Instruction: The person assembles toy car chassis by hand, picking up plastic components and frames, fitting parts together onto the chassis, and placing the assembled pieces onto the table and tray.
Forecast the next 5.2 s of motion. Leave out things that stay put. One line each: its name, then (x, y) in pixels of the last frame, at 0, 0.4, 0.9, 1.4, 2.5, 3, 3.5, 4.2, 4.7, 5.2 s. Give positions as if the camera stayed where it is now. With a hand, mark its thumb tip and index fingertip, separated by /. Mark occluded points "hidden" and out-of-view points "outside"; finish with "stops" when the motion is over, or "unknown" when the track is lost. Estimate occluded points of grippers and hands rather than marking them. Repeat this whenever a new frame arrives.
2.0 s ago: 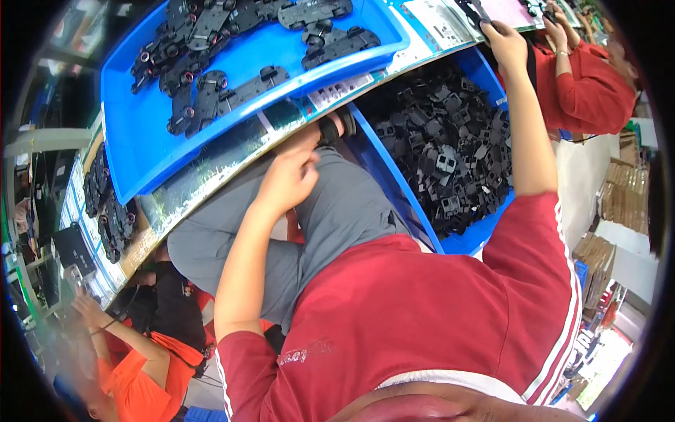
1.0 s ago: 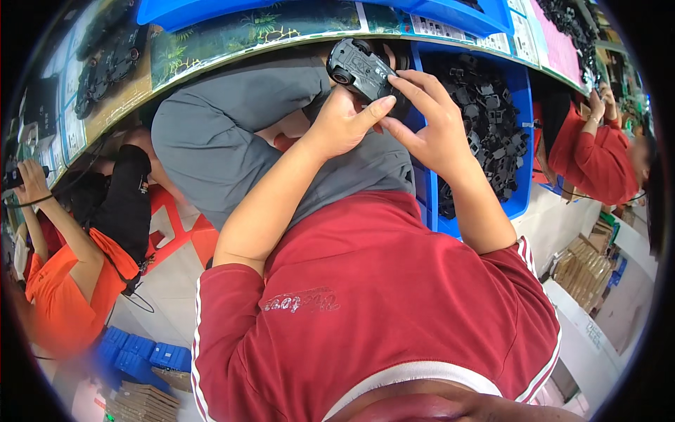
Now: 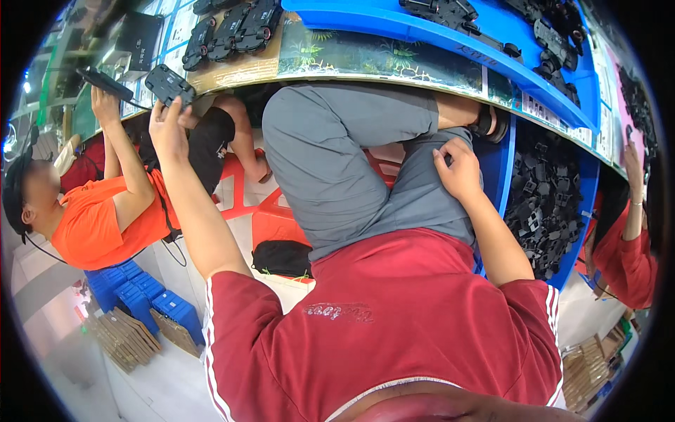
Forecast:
black toy car chassis: (170, 87) (176, 58) (181, 56) stops
black toy car chassis: hidden (624, 142) (624, 142) (624, 142) hidden (625, 149) (606, 147) (438, 144) (308, 117) (158, 76)
black toy car chassis: hidden hidden hidden (552, 47) (629, 154) hidden hidden hidden hidden hidden
left hand: (179, 98)/(170, 91) (169, 71)/(172, 69) (221, 71)/(209, 63) (387, 117)/(387, 111) (383, 113)/(384, 109) (387, 113)/(387, 109) (420, 138)/(420, 136) (415, 142)/(415, 118) (333, 142)/(310, 108) (164, 86)/(156, 83)
right hand: (439, 152)/(446, 157) (443, 153)/(448, 157) (559, 106)/(561, 109) (562, 59)/(555, 31) (624, 153)/(632, 150) (619, 150)/(626, 142) (603, 160)/(603, 156) (423, 186)/(443, 141) (437, 152)/(442, 153) (436, 148)/(439, 148)

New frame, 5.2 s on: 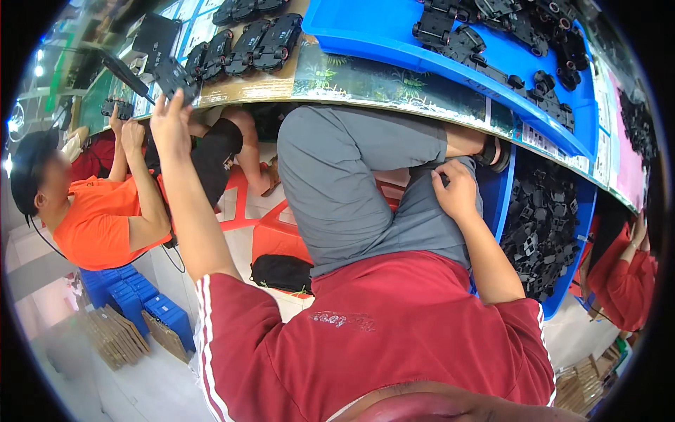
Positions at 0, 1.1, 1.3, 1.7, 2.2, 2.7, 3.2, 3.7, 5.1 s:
black toy car chassis: (175, 80) (213, 58) hidden hidden hidden hidden hidden hidden hidden
black toy car chassis: (553, 108) (553, 108) (553, 108) (541, 96) (615, 125) (577, 157) (588, 143) (600, 144) hidden
left hand: (180, 91)/(171, 87) (305, 102)/(306, 93) (379, 143)/(388, 137) (382, 145)/(388, 141) (380, 144)/(386, 138) (383, 145)/(389, 139) (384, 145)/(390, 139) (386, 145)/(390, 139) (393, 142)/(398, 136)
right hand: (438, 174)/(442, 175) (445, 169)/(448, 168) (570, 137)/(574, 135) (543, 108)/(549, 95) (616, 142)/(623, 145) (572, 156)/(584, 145) (580, 157)/(594, 155) (590, 138)/(599, 148) (617, 175)/(623, 173)

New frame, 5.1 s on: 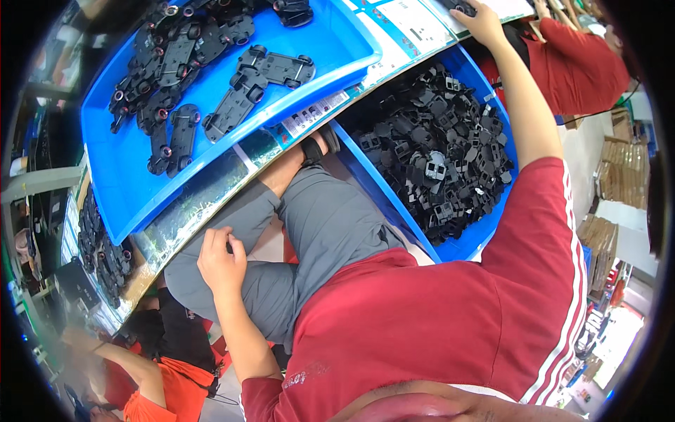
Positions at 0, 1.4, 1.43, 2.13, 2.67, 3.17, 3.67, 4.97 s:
black toy car chassis: (460, 6) (121, 323) (117, 321) (111, 296) (108, 307) hidden hidden hidden
black toy car chassis: (281, 69) (281, 69) (281, 69) (281, 69) (282, 56) (261, 66) (257, 58) (245, 45)
left hand: (232, 238)/(231, 231) (134, 325)/(128, 325) (130, 325)/(126, 325) (125, 304)/(122, 311) (211, 257)/(207, 254) (208, 263)/(206, 262) (209, 266)/(206, 265) (216, 253)/(213, 248)
right hand: (458, 15)/(463, 3) (293, 232)/(289, 221) (293, 231)/(289, 221) (295, 230)/(290, 221) (273, 57)/(262, 33) (268, 66)/(257, 51) (263, 58)/(246, 39) (269, 69)/(266, 59)

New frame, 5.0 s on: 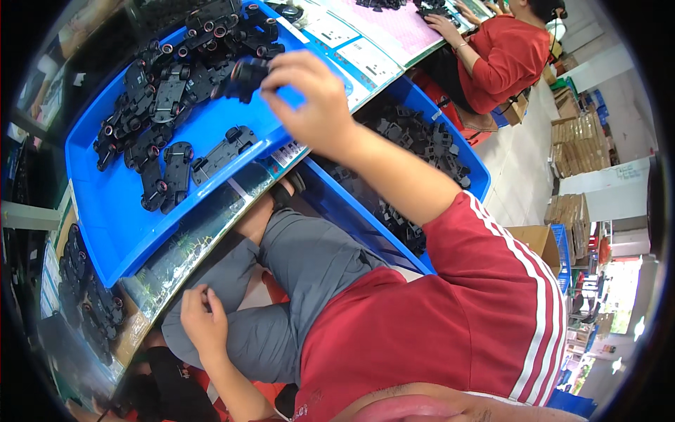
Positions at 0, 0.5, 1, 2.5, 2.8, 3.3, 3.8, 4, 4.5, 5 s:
black toy car chassis: (249, 80) (258, 287) (269, 268) (267, 214) (270, 217) (270, 219) (269, 222) (271, 222) (273, 223) (265, 223)
left hand: (212, 293)/(209, 288) (253, 251)/(249, 240) (252, 242)/(250, 238) (301, 248)/(267, 219) (319, 266)/(287, 234) (308, 259)/(286, 234) (310, 266)/(289, 242) (299, 260)/(274, 243) (275, 248)/(269, 241) (275, 247)/(264, 237)
right hand: (270, 101)/(270, 92) (295, 296)/(300, 293) (276, 289)/(266, 276) (279, 214)/(266, 217) (280, 205)/(261, 226) (280, 204)/(260, 225) (278, 206)/(259, 226) (278, 204)/(259, 224) (276, 205)/(257, 223) (279, 228)/(269, 224)

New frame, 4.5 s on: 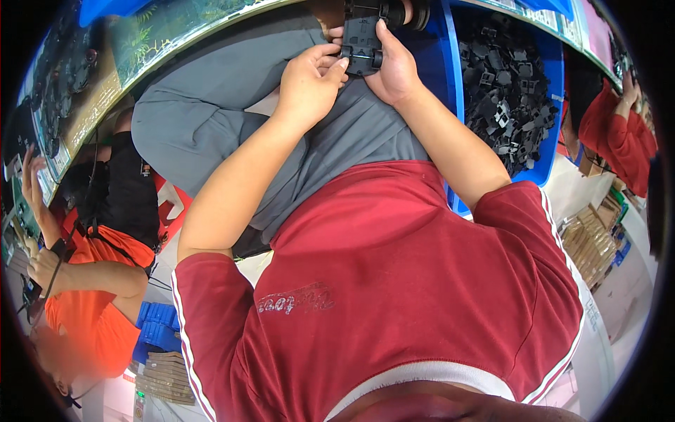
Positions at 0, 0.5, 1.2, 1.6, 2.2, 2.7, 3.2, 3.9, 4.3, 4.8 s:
black toy car chassis: (362, 36) (355, 30) (355, 33) (350, 33) (340, 41) (338, 27) (356, 27) (373, 38) (496, 35) (598, 35)
left hand: (349, 62)/(343, 51) (351, 60)/(340, 43) (361, 65)/(340, 20) (351, 63)/(343, 27) (346, 63)/(331, 28) (327, 52)/(318, 14) (347, 51)/(342, 12) (367, 71)/(366, 35) (375, 82)/(378, 46) (382, 80)/(385, 54)
right hand: (386, 20)/(343, 24) (374, 43)/(359, 33) (377, 49)/(364, 32) (373, 58)/(372, 33) (361, 74)/(365, 51) (349, 75)/(355, 55) (366, 76)/(373, 52) (386, 66)/(373, 37) (486, 70)/(495, 40) unknown

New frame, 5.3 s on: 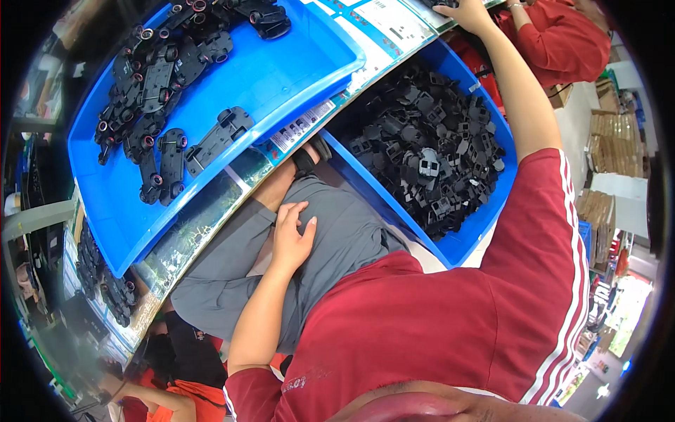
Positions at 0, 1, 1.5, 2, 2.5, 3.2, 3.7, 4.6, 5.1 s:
black toy car chassis: (443, 3) (295, 229) (164, 330) (124, 321) (115, 297) stops
black toy car chassis: (219, 139) (219, 139) (219, 139) (219, 139) (219, 139) (216, 131) (235, 107) (360, 13) (382, 21)
left hand: (315, 221)/(309, 204) (316, 239)/(302, 210) (183, 318)/(165, 313) (131, 325)/(128, 321) (127, 329)/(127, 328) (186, 285)/(187, 290) (180, 291)/(184, 295) (181, 294)/(185, 299) (181, 284)/(185, 290)
right hand: (454, 14)/outside (328, 249)/(312, 215) (314, 218)/(312, 211) (314, 209)/(314, 206) (311, 210)/(310, 208) (242, 116)/(234, 99) (237, 95)/(232, 73) (362, 38)/(376, 4) (388, 39)/(401, 19)

